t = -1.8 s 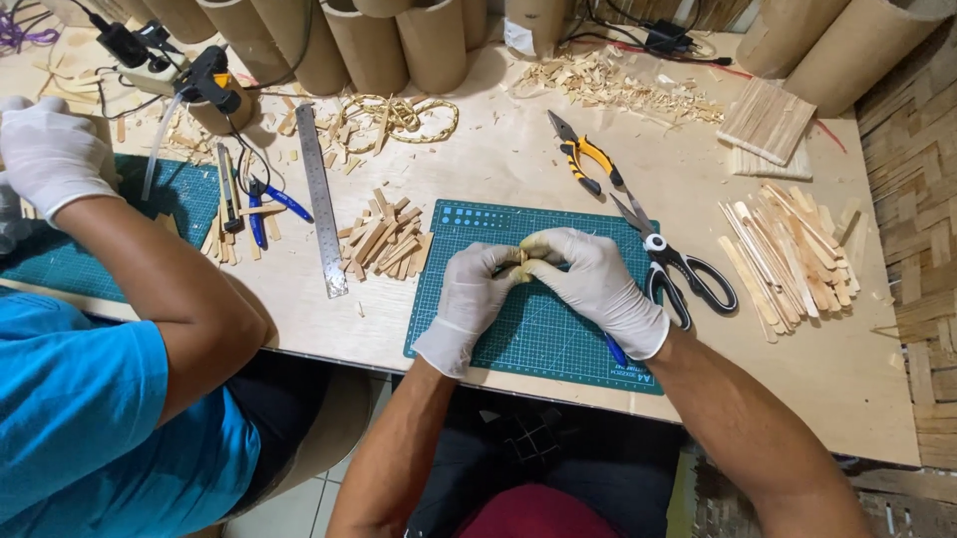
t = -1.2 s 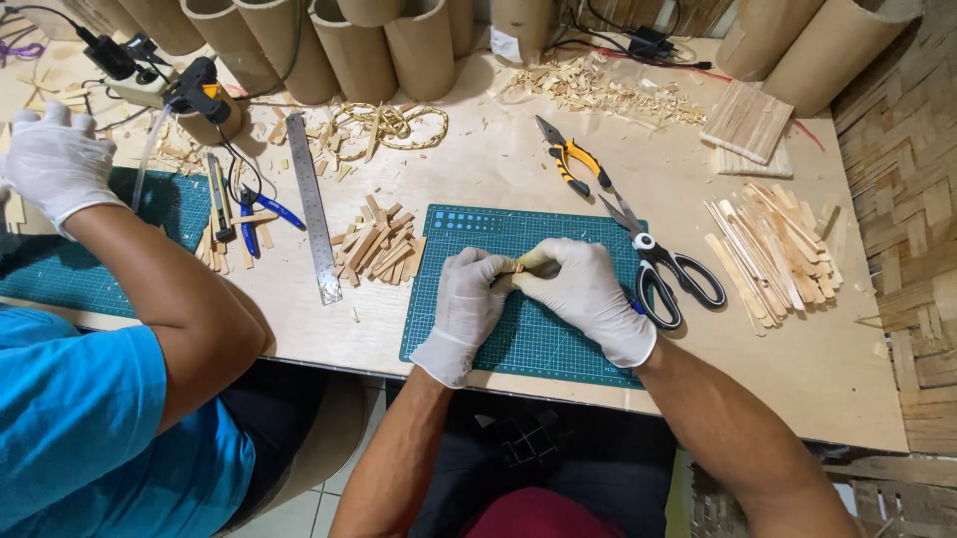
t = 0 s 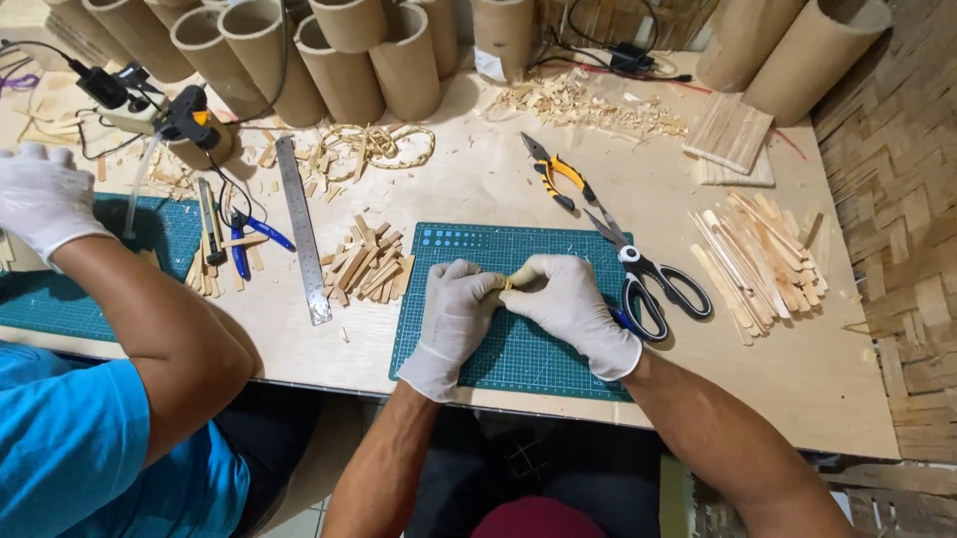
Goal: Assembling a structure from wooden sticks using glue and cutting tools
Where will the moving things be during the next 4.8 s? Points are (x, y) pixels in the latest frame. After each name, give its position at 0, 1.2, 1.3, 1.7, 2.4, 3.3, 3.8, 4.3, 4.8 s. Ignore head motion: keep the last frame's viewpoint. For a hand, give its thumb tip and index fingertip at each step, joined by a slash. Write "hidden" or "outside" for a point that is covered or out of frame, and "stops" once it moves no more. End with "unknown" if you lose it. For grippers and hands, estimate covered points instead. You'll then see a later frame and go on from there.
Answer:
small bundle of short wooden sticks: (505, 282) (501, 299) (502, 298) (528, 257) (529, 237) (535, 243) (535, 243) (521, 251) (520, 254)
left hand: (511, 298)/(502, 289) (516, 306)/(515, 296) (518, 304)/(518, 290) (543, 259)/(549, 250) (524, 239)/(531, 227) (528, 248)/(532, 234) (530, 250)/(534, 240) (531, 243)/(537, 246) (523, 245)/(530, 253)
right hand: (501, 295)/(507, 280) (497, 328)/(486, 270) (492, 326)/(491, 270) (512, 277)/(528, 236) (534, 240)/(543, 220) (543, 239)/(546, 242) (533, 239)/(546, 225) (516, 280)/(529, 218) (524, 288)/(533, 211)

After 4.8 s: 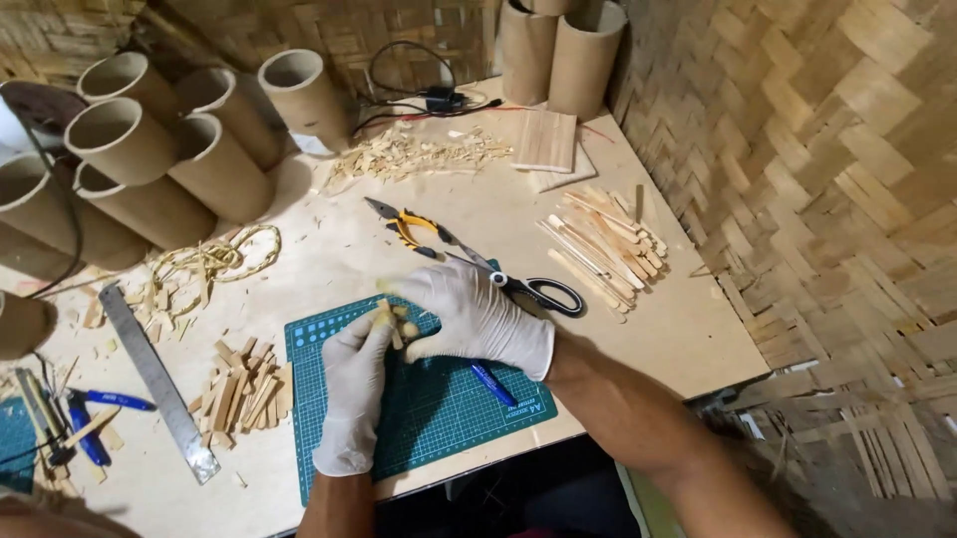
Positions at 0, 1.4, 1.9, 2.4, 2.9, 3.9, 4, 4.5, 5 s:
small bundle of short wooden sticks: (392, 321) (378, 300) (374, 301) (375, 301) (373, 301) (373, 301) (374, 302) (374, 301) (366, 301)
left hand: (391, 312)/(401, 317) (386, 311)/(379, 295) (385, 311)/(376, 295) (385, 311)/(376, 295) (384, 312)/(376, 296) (384, 311)/(375, 295) (383, 312)/(376, 295) (385, 311)/(377, 296) (384, 305)/(368, 293)
right hand: (401, 357)/(379, 283) (611, 207)/(611, 210) (592, 244)/(590, 239) (576, 236)/(564, 227) (578, 226)/(572, 233) (571, 211)/(570, 210) (580, 205)/(571, 206) (570, 208)/(571, 209) (572, 211)/(568, 212)

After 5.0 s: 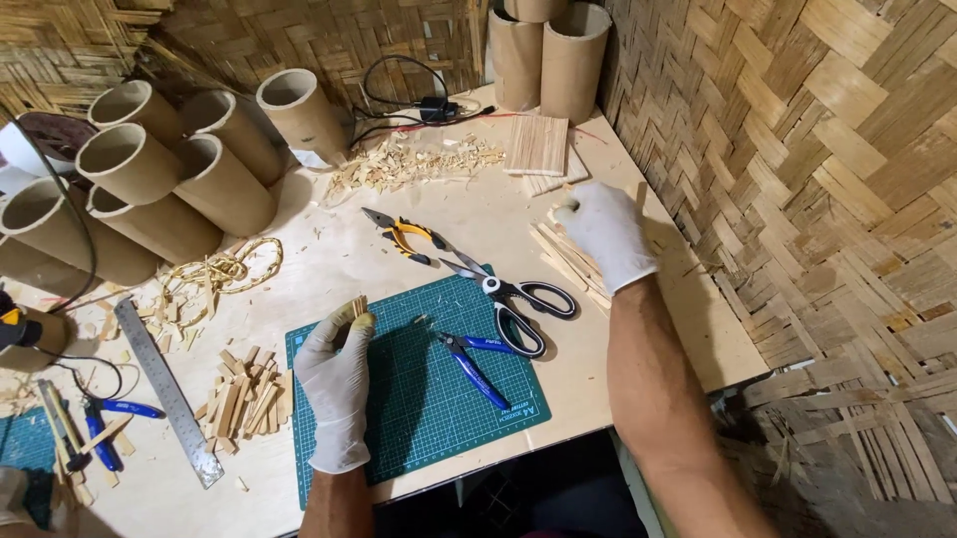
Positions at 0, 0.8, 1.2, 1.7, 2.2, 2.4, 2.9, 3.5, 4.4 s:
small bundle of short wooden sticks: (359, 308) (353, 308) (258, 357) (257, 364) (402, 340) stops
flat wooden craft stick: hidden hidden hidden (555, 198) (409, 313) (397, 320) (396, 329) stops
left hand: (376, 312)/(361, 300) (373, 307)/(352, 298) (285, 345)/(261, 342) (275, 356)/(261, 345) (408, 342)/(403, 332) (408, 342)/(402, 334) (409, 344)/(406, 333) (409, 344)/(404, 333) (401, 346)/(398, 335)
right hand: (562, 214)/(559, 214) (568, 223)/(568, 210) (563, 226)/(564, 219) (559, 208)/(557, 200) (407, 296)/(400, 284) (391, 312)/(388, 306) (381, 326)/(379, 319) stops

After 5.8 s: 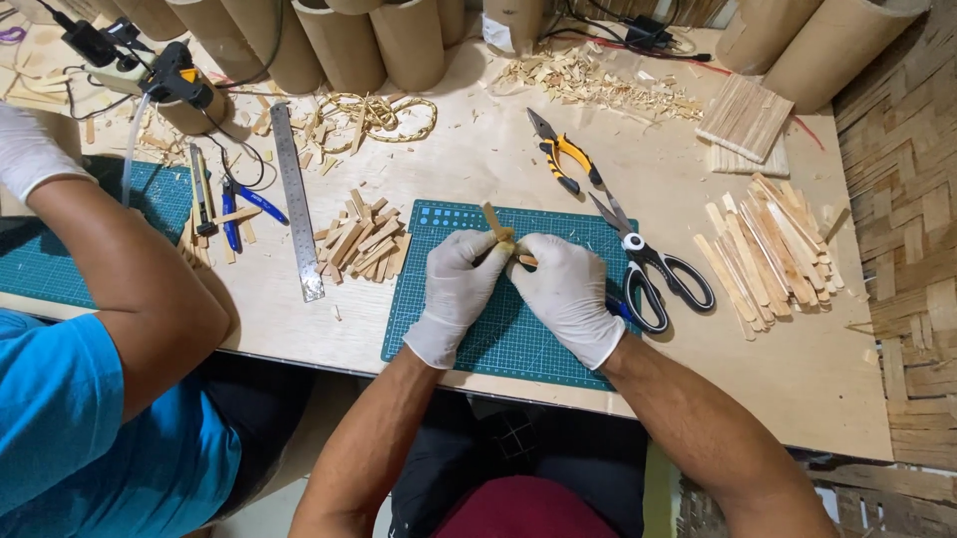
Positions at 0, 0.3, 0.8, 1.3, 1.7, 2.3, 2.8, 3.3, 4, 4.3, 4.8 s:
small bundle of short wooden sticks: (513, 250) (519, 254) (510, 247) (506, 249) (500, 245) (489, 236) (490, 237) (490, 239) (500, 256) stops
flat wooden craft stick: (499, 230) (515, 235) (506, 226) (495, 215) (485, 208) (464, 212) (464, 215) (483, 217) (487, 240) (494, 243) (497, 242)
left hand: (508, 244)/(505, 232) (514, 252)/(513, 243) (516, 250)/(516, 239) (507, 241)/(516, 232) (498, 236)/(508, 228) (494, 223)/(496, 213) (492, 230)/(488, 219) (500, 236)/(495, 217) (507, 257)/(501, 242) stops
right hand: (509, 263)/(518, 254) (517, 263)/(529, 265) (533, 252)/(547, 237) (730, 216)/(740, 217) (588, 255)/(605, 254) (499, 267)/(505, 243) (489, 252)/(495, 243) (491, 254)/(496, 244) (495, 267)/(498, 258) (495, 267)/(503, 263) (494, 262)/(500, 255)

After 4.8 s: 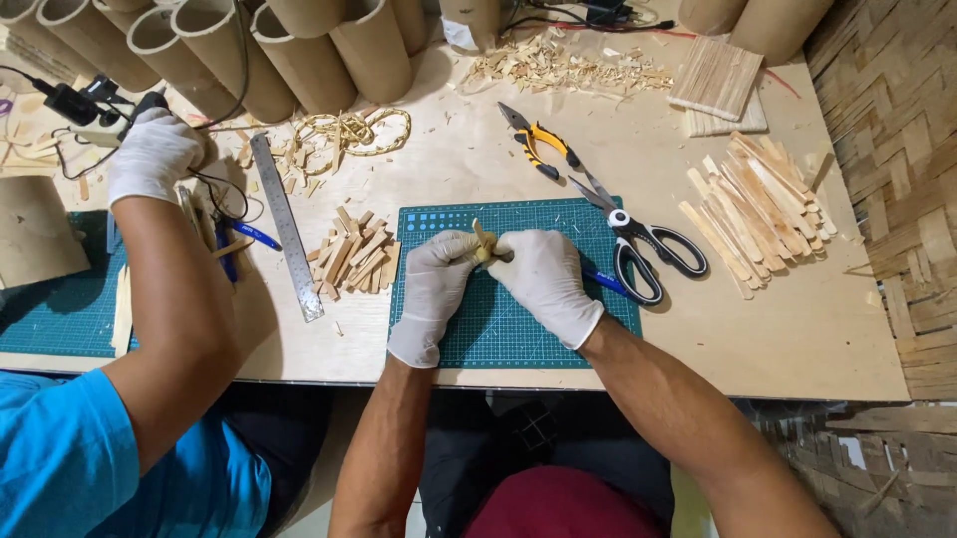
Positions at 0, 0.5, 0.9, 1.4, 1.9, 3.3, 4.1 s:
small bundle of short wooden sticks: (492, 251) (492, 249) (468, 246) (475, 240) (468, 244) (469, 299) (479, 319)
flat wooden craft stick: (483, 238) (478, 230) (443, 221) (452, 208) (440, 215) (474, 251) (500, 275)
black and white scissors: (625, 226) (625, 226) (625, 226) (625, 226) (625, 226) (634, 279) (548, 324)
left hand: (496, 251)/(489, 237) (488, 244)/(484, 233) (473, 238)/(465, 229) (482, 234)/(476, 215) (466, 235)/(470, 218) (470, 285)/(485, 274) (487, 309)/(495, 323)
right hand: (483, 258)/(488, 250) (485, 261)/(488, 247) (478, 261)/(473, 247) (480, 252)/(477, 243) (468, 257)/(464, 252) (672, 352)/(621, 332) (553, 372)/(564, 371)

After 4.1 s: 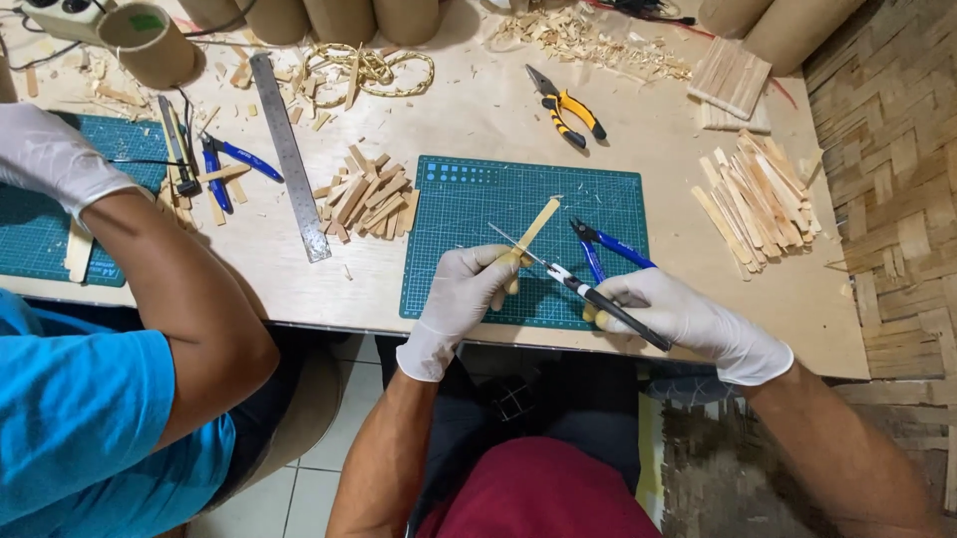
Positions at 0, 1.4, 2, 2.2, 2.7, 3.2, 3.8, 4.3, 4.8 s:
small bundle of short wooden sticks: (510, 269) (506, 267) (497, 264) (496, 262) (497, 261) (498, 263) (490, 249) (472, 205) (473, 212)
flat wooden craft stick: (535, 227) (537, 230) (533, 234) (534, 234) (536, 233) (536, 235) (528, 201) (527, 200) (513, 174)
black and white scissors: (573, 282) (564, 267) (563, 265) (564, 264) (568, 263) (568, 261) (606, 226) (641, 194) (641, 194)
left hand: (518, 260)/(527, 274) (523, 254)/(528, 263) (521, 248)/(522, 259) (524, 248)/(521, 258) (524, 246)/(519, 256) (523, 247)/(523, 258) (500, 232)/(513, 237) (479, 204)/(483, 191) (488, 203)/(478, 193)
right hand: (586, 324)/(588, 327) (576, 289)/(584, 319) (566, 284)/(576, 315) (566, 280)/(574, 316) (564, 277)/(573, 316) (557, 268)/(570, 310) (610, 264)/(619, 269) (554, 207)/(550, 199) (514, 183)/(510, 172)

